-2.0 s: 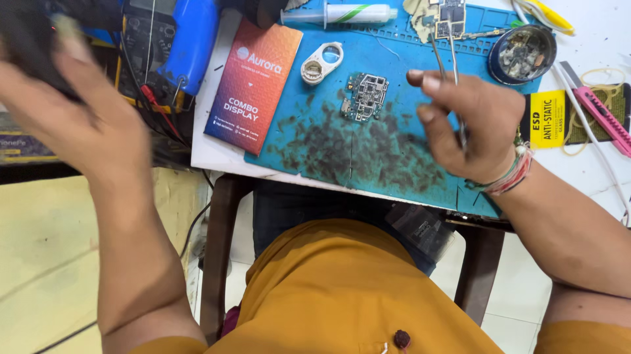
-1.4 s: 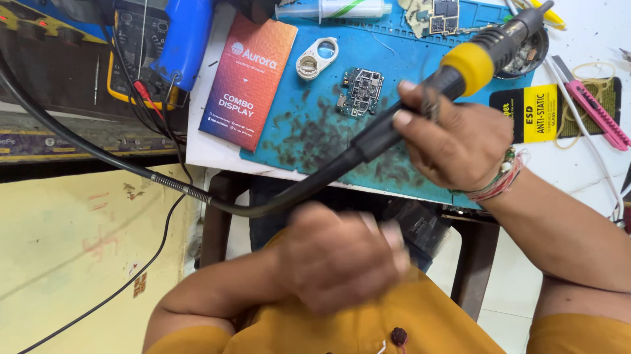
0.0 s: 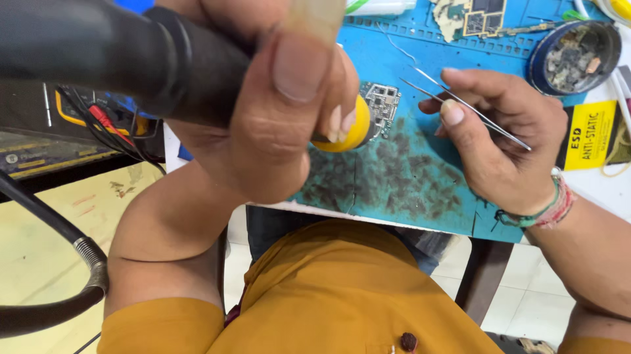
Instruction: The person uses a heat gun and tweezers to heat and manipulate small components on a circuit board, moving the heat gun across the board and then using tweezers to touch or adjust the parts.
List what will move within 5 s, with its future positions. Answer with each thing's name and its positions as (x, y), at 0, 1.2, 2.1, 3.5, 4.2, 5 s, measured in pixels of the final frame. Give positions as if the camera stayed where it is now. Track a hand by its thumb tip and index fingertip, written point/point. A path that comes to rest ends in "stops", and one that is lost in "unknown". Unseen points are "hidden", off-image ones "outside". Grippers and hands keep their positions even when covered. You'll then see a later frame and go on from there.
black and yellow heat gun: (212, 77) (260, 77) (276, 89) (353, 39) (209, 106) (224, 89)
metal tweezers: (471, 110) (481, 135) (485, 138) (463, 136) stops
left hand: (336, 52)/(330, 60) (390, 97)/(387, 45) (467, 104)/(448, 69) (280, 101)/(280, 95) (377, 122)/(371, 112) (398, 116)/(397, 100)
right hand: (454, 105)/(450, 79) (447, 134)/(458, 127) (448, 139)/(461, 130) (440, 139)/(443, 126) stops

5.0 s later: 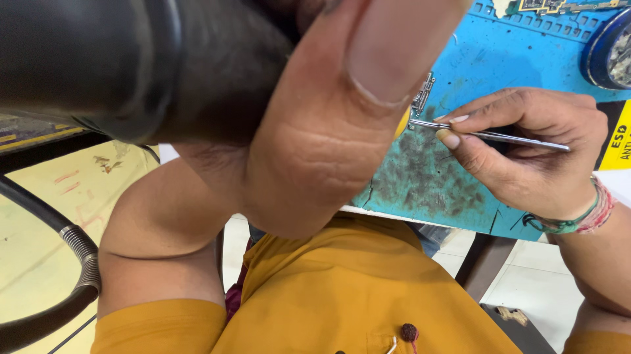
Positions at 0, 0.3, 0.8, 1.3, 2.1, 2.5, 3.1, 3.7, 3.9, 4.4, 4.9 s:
black and yellow heat gun: (217, 74) (217, 78) (218, 83) (218, 86) (228, 93) (233, 81) (234, 84) (248, 84) (253, 80) (251, 81) (239, 82)
left hand: (421, 113)/(420, 93) (417, 111)/(420, 89) (427, 109)/(431, 80) (433, 110)/(444, 72) (438, 109)/(456, 61) (416, 103)/(434, 53) (409, 102)/(431, 47) (364, 102)/(386, 50) (410, 96)/(412, 14) (413, 90)/(416, 40) (427, 99)/(422, 40)

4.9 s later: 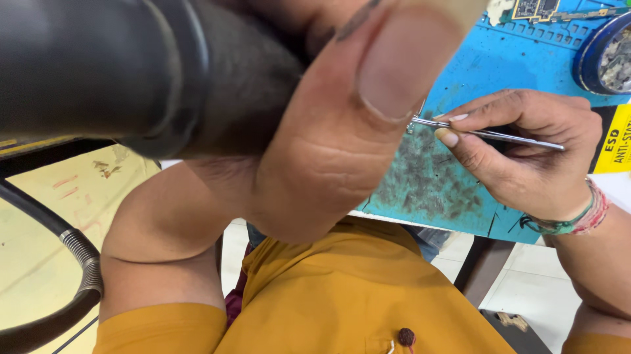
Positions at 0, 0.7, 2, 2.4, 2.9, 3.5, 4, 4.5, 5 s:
black and yellow heat gun: (242, 88) (245, 89) (251, 93) (254, 93) (252, 96) (248, 100) (227, 88) (244, 89) (256, 95)
left hand: (425, 106)/(420, 50) (428, 104)/(423, 51) (418, 103)/(423, 62) (421, 97)/(416, 59) (424, 110)/(411, 49) (426, 114)/(416, 53) (401, 111)/(405, 42) (333, 104)/(360, 47) (400, 100)/(404, 64)

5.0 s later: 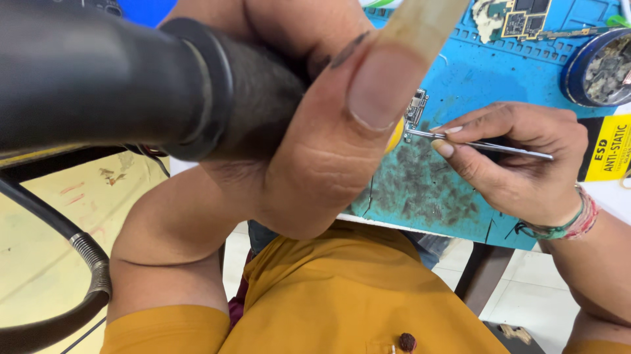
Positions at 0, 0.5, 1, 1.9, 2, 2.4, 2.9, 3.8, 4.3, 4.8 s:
black and yellow heat gun: (258, 103) (268, 99) (263, 99) (263, 103) (260, 102) (258, 102) (252, 101) (256, 98) (247, 102) (234, 116)
left hand: (394, 107)/(398, 74) (343, 106)/(385, 83) (346, 117)/(372, 78) (365, 130)/(395, 83) (380, 120)/(411, 70) (375, 113)/(399, 80) (402, 101)/(413, 56) (408, 105)/(422, 68) (402, 94)/(412, 52) (385, 91)/(383, 65)

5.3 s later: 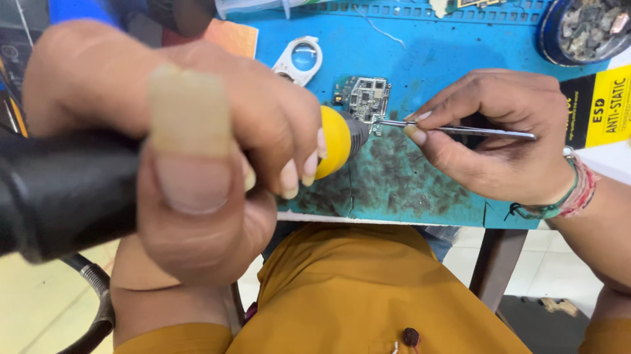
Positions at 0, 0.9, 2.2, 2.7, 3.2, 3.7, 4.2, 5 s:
black and yellow heat gun: (128, 185) (124, 179) (93, 178) (110, 163) (75, 190) outside hidden hidden
metal tweezers: (456, 129) (457, 132) (457, 128) (451, 133) (462, 123) (474, 121) stops
white magnifying loupe: (295, 65) (295, 65) (295, 65) (295, 65) (295, 65) (295, 65) (295, 65) (289, 108)
left hand: (247, 139)/(254, 159) (176, 144)/(206, 182) (83, 127)/(176, 158) (171, 99)/(226, 148) unknown
right hand: (421, 131)/(430, 122) (423, 135)/(431, 125) (422, 128)/(433, 122) (420, 137)/(425, 128) (425, 125)/(433, 113) (439, 118)/(455, 108) (442, 123)/(459, 113) (438, 118)/(457, 108)

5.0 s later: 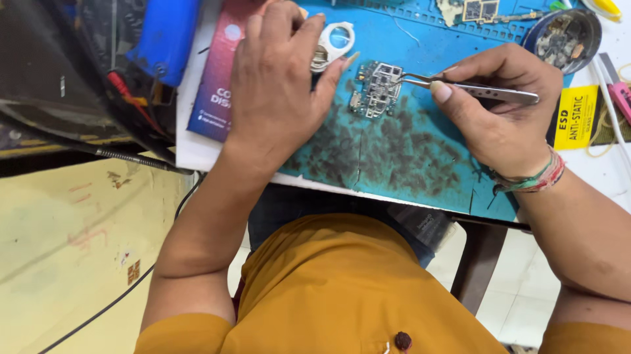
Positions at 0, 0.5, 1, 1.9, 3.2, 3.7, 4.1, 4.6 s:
metal tweezers: (469, 89) (454, 79) (466, 111) (478, 100) (465, 124) (460, 125) (464, 121) (456, 117)
white magnifying loupe: (330, 47) (369, 124) (372, 134) (376, 141) (370, 144) (369, 143) (371, 141) (370, 165)
left hand: (340, 62)/(321, 23) (371, 118)/(363, 73) (373, 125)/(363, 82) (378, 130)/(366, 86) (377, 129)/(361, 85) (376, 129)/(361, 87) (376, 127)/(362, 87) (372, 145)/(361, 116)
right hand: (442, 83)/(457, 76) (428, 85)/(428, 64) (447, 111)/(440, 91) (466, 83)/(459, 78) (437, 125)/(444, 111) (435, 128)/(438, 117) (437, 123)/(441, 114) (435, 119)/(438, 112)

